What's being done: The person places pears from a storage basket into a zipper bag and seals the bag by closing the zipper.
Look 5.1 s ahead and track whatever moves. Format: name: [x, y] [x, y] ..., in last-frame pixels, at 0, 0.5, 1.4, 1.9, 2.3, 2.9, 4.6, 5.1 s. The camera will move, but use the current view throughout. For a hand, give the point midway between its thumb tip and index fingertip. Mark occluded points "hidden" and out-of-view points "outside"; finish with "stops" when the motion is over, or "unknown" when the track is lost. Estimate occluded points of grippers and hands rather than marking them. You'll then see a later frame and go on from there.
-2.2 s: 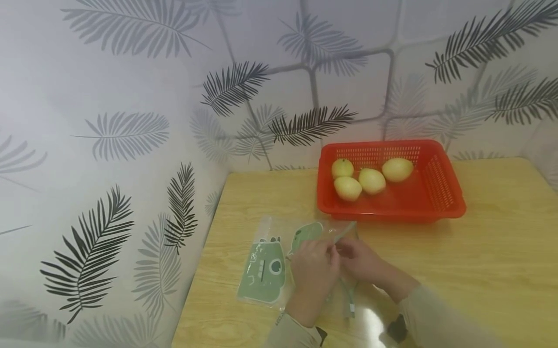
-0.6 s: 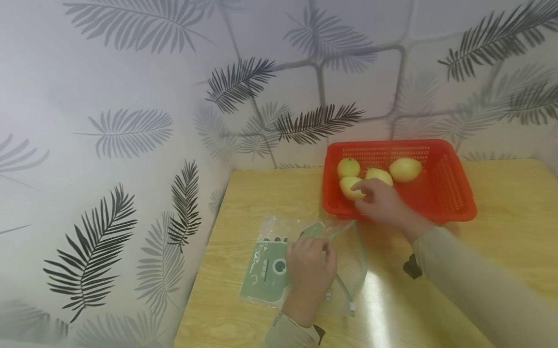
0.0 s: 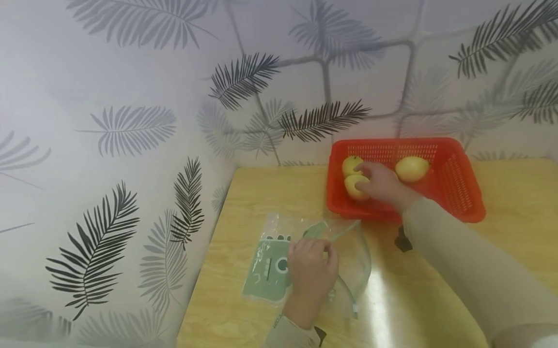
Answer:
yellow pear: [357, 187] [356, 187] [352, 193] [356, 184] [360, 186] [359, 235] hidden hidden
right hand: [350, 177] [350, 182] [345, 189] [348, 180] [352, 181] [350, 228] [323, 252] unknown

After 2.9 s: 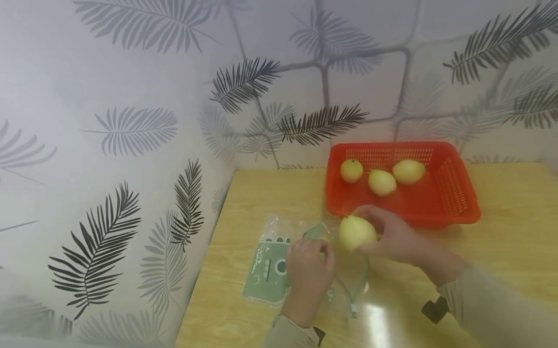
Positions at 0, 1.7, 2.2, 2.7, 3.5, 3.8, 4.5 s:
clear zipper bag with green print: [296, 263] [298, 266] [298, 262] [298, 262] [293, 256] [291, 255] [289, 252]
yellow pear: [357, 235] hidden hidden [282, 275] stops
left hand: [325, 239] [333, 241] [336, 241] [336, 239] [323, 230] [320, 227] [315, 226]
right hand: [349, 228] [322, 253] unknown

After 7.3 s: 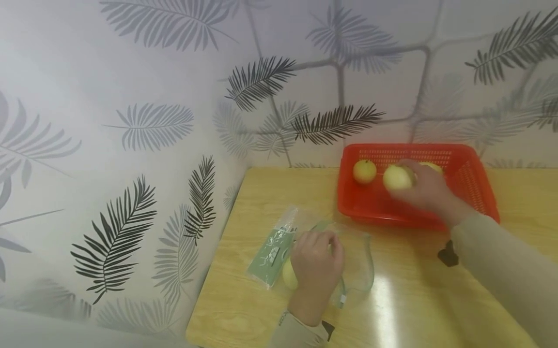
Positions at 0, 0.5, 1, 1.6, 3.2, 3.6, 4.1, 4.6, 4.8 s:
yellow pear: [398, 180] [396, 193] [387, 226] [365, 270] [310, 234] stops
left hand: [330, 231] [332, 232] [332, 230] [333, 231] [342, 235] [340, 234] [338, 234] stops
right hand: [385, 178] [384, 193] [379, 226] [359, 265] unknown

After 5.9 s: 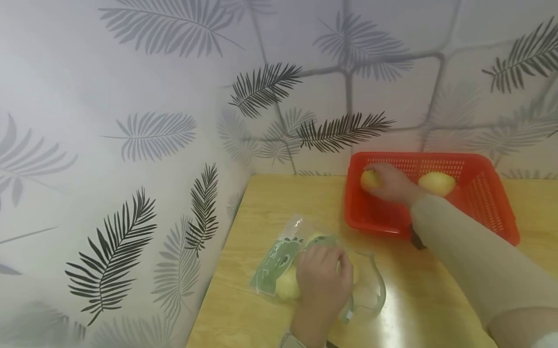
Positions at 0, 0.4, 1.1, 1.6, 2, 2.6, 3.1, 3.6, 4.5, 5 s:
clear zipper bag with green print: [307, 265] [306, 265] [306, 265] [306, 267] [307, 270] [309, 273] stops
small yellow-green pear: [371, 180] [370, 180] [372, 189] [373, 191] [383, 187] [392, 198] [396, 232] [390, 268] [372, 287] [314, 291]
left hand: [339, 247] [337, 249] [337, 250] [335, 251] [339, 252] [344, 252] [345, 253] [346, 251] [352, 252] [356, 255]
right hand: [361, 178] [359, 178] [362, 185] [364, 187] [373, 183] [379, 194] [384, 227] [380, 260] [357, 275] [346, 273]

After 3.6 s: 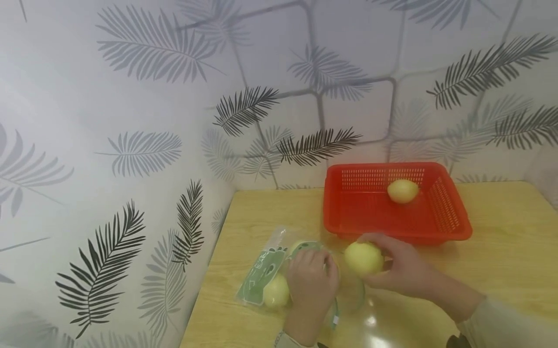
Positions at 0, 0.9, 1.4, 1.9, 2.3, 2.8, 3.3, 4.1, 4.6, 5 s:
small yellow-green pear: [364, 259] [350, 279] [299, 291] [293, 294] stops
right hand: [356, 255] [337, 272] [328, 272] [324, 272] [333, 267] [343, 264] [357, 217] [367, 177] [379, 180] [382, 185]

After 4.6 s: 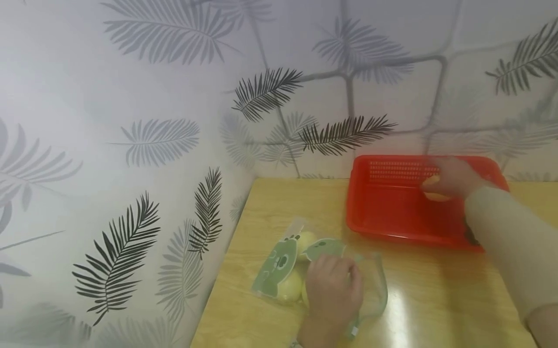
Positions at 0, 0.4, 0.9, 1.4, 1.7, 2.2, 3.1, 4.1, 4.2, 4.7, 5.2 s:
oblong yellow pear: [437, 189] [435, 187] [439, 196] [435, 179] [432, 176] [417, 207] [374, 298] hidden hidden hidden hidden
left hand: [349, 257] [345, 259] [344, 260] [345, 259] [347, 259] [347, 259] [350, 259] [362, 265] stops
right hand: [413, 175] [416, 181] [422, 193] [418, 179] [415, 176] [402, 204] [361, 283] [341, 281] [342, 280] [347, 283] [366, 271]

